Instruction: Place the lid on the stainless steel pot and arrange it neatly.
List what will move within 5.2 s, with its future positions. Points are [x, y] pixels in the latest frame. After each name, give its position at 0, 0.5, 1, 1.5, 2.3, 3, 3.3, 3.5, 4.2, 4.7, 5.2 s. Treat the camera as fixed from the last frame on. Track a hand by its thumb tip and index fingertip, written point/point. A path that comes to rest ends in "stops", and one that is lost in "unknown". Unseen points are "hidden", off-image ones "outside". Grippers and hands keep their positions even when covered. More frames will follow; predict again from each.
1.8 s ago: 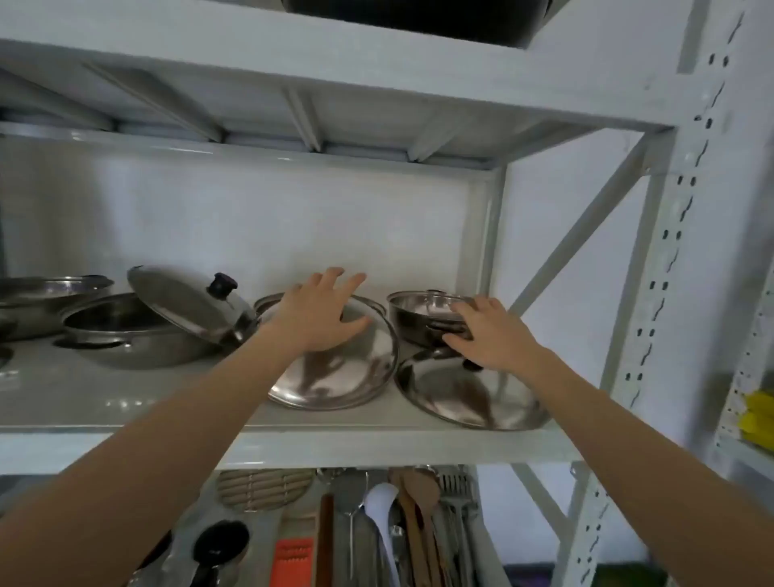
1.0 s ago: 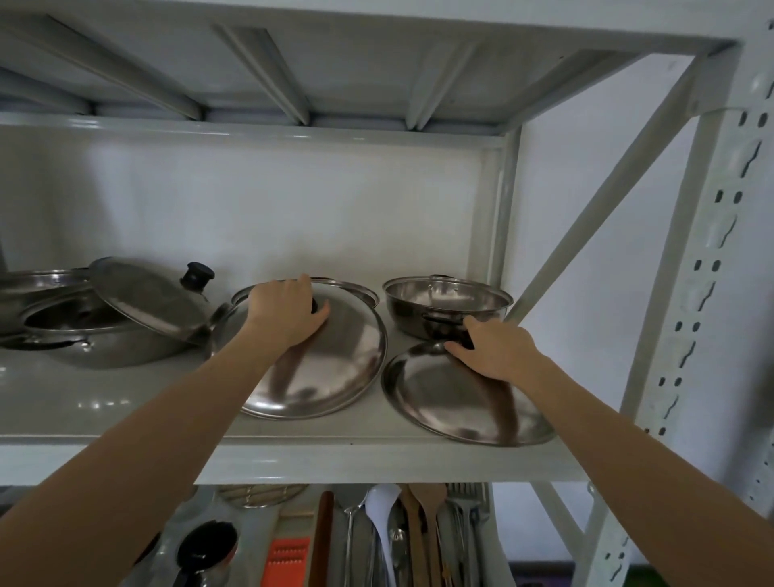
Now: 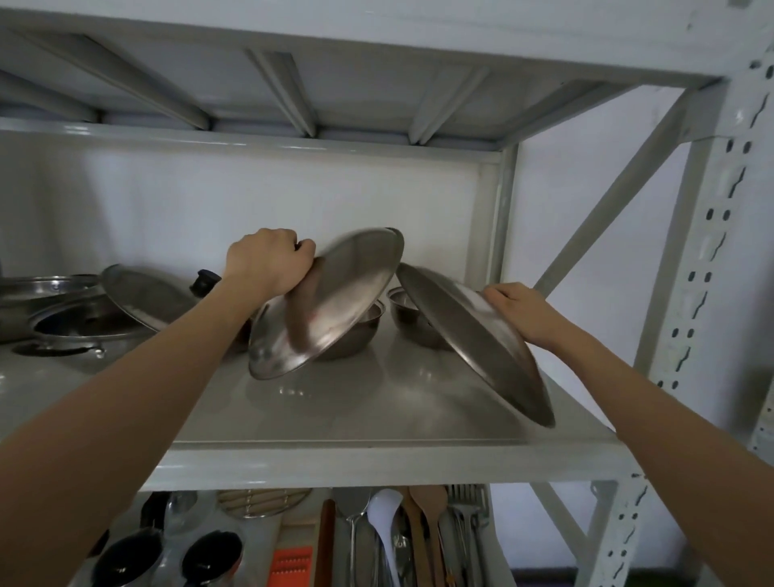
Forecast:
stainless steel lid with black knob: [476, 343] [447, 260] [434, 240] [437, 282] [439, 293] [441, 297] [440, 296] [440, 297] [433, 293] stops
stainless steel lid with black knob: [327, 303] [312, 261] [323, 268] [323, 299] [322, 309] [321, 310] [322, 311] [321, 311] [319, 303] stops
stainless steel pot with black handles: [417, 318] [417, 318] [417, 318] [417, 318] [417, 318] [417, 318] [417, 318] [417, 318] [417, 318] [417, 318] [444, 323]
left hand: [299, 239]/[285, 261] [295, 203]/[279, 225] [316, 216]/[301, 224] [323, 251]/[309, 253] [326, 265]/[312, 268] [326, 271]/[312, 272] [326, 272]/[313, 272] [332, 271]/[311, 274] [346, 268]/[327, 240] [346, 298]/[332, 278] [336, 321]/[316, 316]
right hand: [483, 287]/[488, 314] [472, 245]/[474, 268] [463, 209]/[466, 229] [441, 247]/[451, 254] [442, 265]/[452, 272] [439, 273]/[450, 277] [440, 272]/[452, 276] [439, 269]/[452, 275] [425, 267]/[438, 252] [419, 301]/[433, 285] [431, 326]/[444, 329]

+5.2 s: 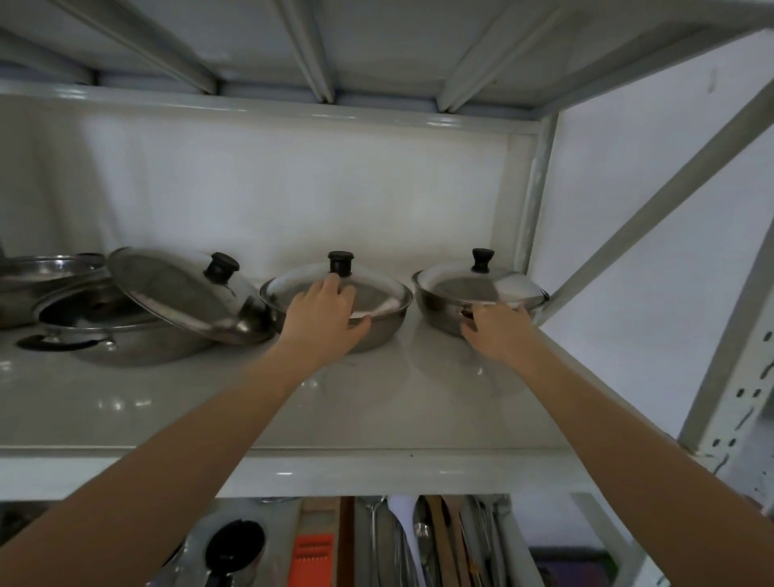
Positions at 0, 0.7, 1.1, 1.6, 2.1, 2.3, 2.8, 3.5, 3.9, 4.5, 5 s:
stainless steel lid with black knob: [481, 284] [493, 295] [507, 304] [521, 315] [523, 316] [522, 317] [521, 314] [554, 312] stops
stainless steel lid with black knob: [339, 288] [340, 294] [342, 304] [340, 320] [333, 324] [328, 325] [326, 325] [314, 320] stops
stainless steel lid with black knob: [190, 294] [190, 294] [190, 294] [190, 294] [190, 294] [190, 294] [190, 294] [190, 294] [190, 294] [196, 304] [170, 292]
stainless steel pot with black handles: [478, 312] [488, 325] [501, 335] [514, 348] [519, 352] [518, 353] [519, 352] [554, 351] stops
stainless steel pot with black handles: [339, 323] [339, 329] [341, 340] [339, 359] [332, 367] [327, 369] [325, 371] [301, 373] stops
left hand: [366, 311]/[343, 306] [364, 327]/[346, 326] [365, 342]/[347, 341] [369, 366]/[343, 365] [366, 374]/[338, 369] [361, 378]/[331, 370] [359, 383]/[327, 381] [172, 333]/[171, 290] [92, 340]/[95, 291] [59, 342]/[87, 295] [18, 336]/[56, 318]
right hand: [465, 316]/[478, 319] [481, 327]/[491, 340] [499, 345]/[511, 359] [531, 372]/[538, 384] [547, 390]/[564, 411] [546, 390]/[559, 410] [545, 397]/[579, 434] [284, 309]/[294, 274] [185, 280]/[205, 255] [198, 263]/[216, 262] [157, 243]/[172, 245]

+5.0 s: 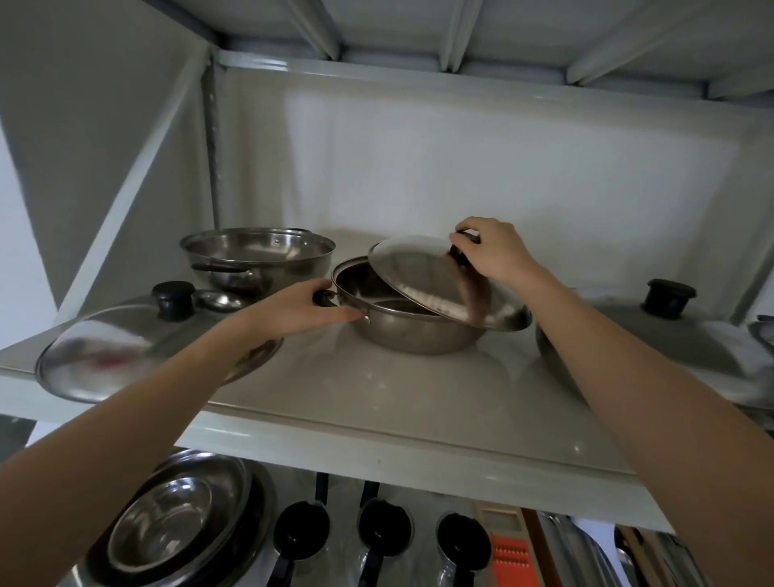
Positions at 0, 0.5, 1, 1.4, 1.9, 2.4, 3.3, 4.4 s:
stainless steel lid with black knob: [449, 282] [417, 276] [416, 278] [417, 280] stops
left hand: [367, 318]/[352, 298] [358, 310]/[354, 297] [354, 307]/[351, 296] [355, 308]/[354, 294] [358, 310]/[354, 300] [363, 312]/[355, 302] [394, 361]/[401, 319] [228, 332]/[219, 271]
right hand: [453, 232]/[453, 233] [411, 229]/[411, 230] [412, 235]/[408, 235] [414, 236]/[410, 236] [415, 238]/[411, 238] [413, 236]/[411, 237] [400, 298]/[413, 314] [361, 324]/[366, 315]

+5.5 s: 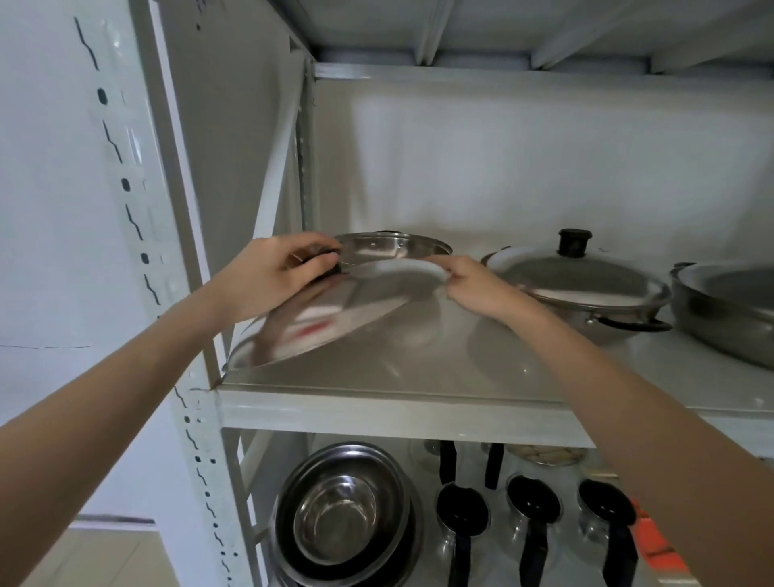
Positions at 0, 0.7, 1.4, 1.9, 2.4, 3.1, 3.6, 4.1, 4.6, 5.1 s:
stainless steel lid with black knob: [336, 310] [358, 239] [371, 234] [374, 238] [385, 255] stops
stainless steel pot with black handles: [387, 252] [387, 268] [382, 277] [381, 282] stops
left hand: [335, 259]/[345, 253] [356, 188]/[361, 191] [364, 187]/[363, 187] [374, 196]/[372, 190] [394, 222]/[390, 215] [392, 222]/[387, 216] [391, 221]/[386, 215] [397, 217]/[387, 206] [427, 256]/[436, 263] [446, 288]/[415, 284]
right hand: [438, 279]/[413, 274] [406, 286]/[390, 275] [409, 280]/[442, 286] [409, 283]/[437, 289] [435, 282]/[435, 283] [444, 286]/[448, 288] [444, 285]/[452, 288] [450, 290]/[444, 286] [444, 308]/[418, 277] [591, 328]/[595, 305]

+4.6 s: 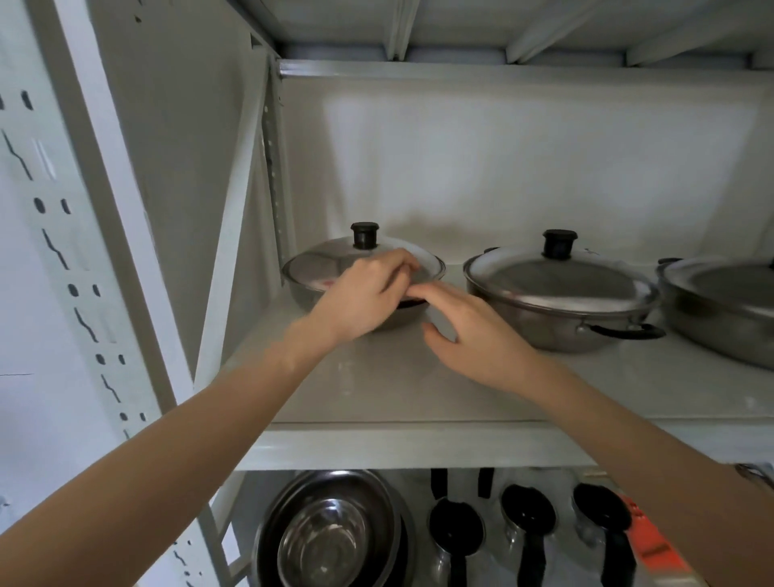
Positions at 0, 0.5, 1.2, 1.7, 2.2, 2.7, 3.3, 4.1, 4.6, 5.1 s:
stainless steel lid with black knob: [732, 284] [732, 284] [732, 284] [732, 284] [732, 284] [732, 284] [732, 284] outside outside outside
stainless steel lid with black knob: [360, 264] [367, 264] [362, 277] [356, 284] [354, 287] [353, 291] [401, 283] stops
stainless steel pot with black handles: [726, 327] [726, 327] [726, 327] [726, 327] [726, 327] [726, 327] [726, 327] outside outside outside
stainless steel pot with black handles: [360, 303] [365, 301] [365, 316] [360, 325] [357, 329] [354, 332] [389, 324] stops
left hand: [405, 268]/[416, 273] [427, 300]/[394, 295] [398, 319]/[383, 311] [390, 330]/[370, 322] [394, 334]/[367, 324] [393, 343]/[363, 340] [656, 371]/[598, 320] outside outside outside
right hand: [425, 324]/[396, 291] [581, 337]/[584, 312] [593, 323]/[604, 340] [587, 329]/[593, 342] [587, 335]/[593, 349] [596, 353]/[588, 353] outside/[773, 330] outside outside outside

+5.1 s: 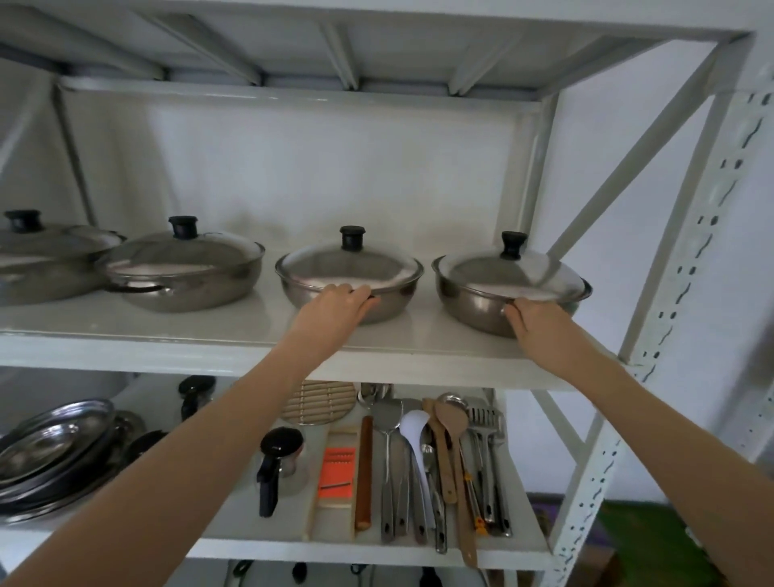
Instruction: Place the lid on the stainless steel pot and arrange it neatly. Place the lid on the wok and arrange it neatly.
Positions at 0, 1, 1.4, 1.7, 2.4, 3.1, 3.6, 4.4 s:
left hand: [374, 297]/[359, 294] [367, 295]/[352, 297] [369, 301]/[351, 300] [371, 314]/[350, 294] [428, 394]/[413, 339] outside/[370, 552] outside [384, 560]/[378, 530]
right hand: [508, 303]/[515, 317] [512, 306]/[524, 329] [509, 311]/[521, 326] [526, 324]/[531, 305] [494, 394]/[488, 344] outside/[399, 548] outside outside/[433, 580]

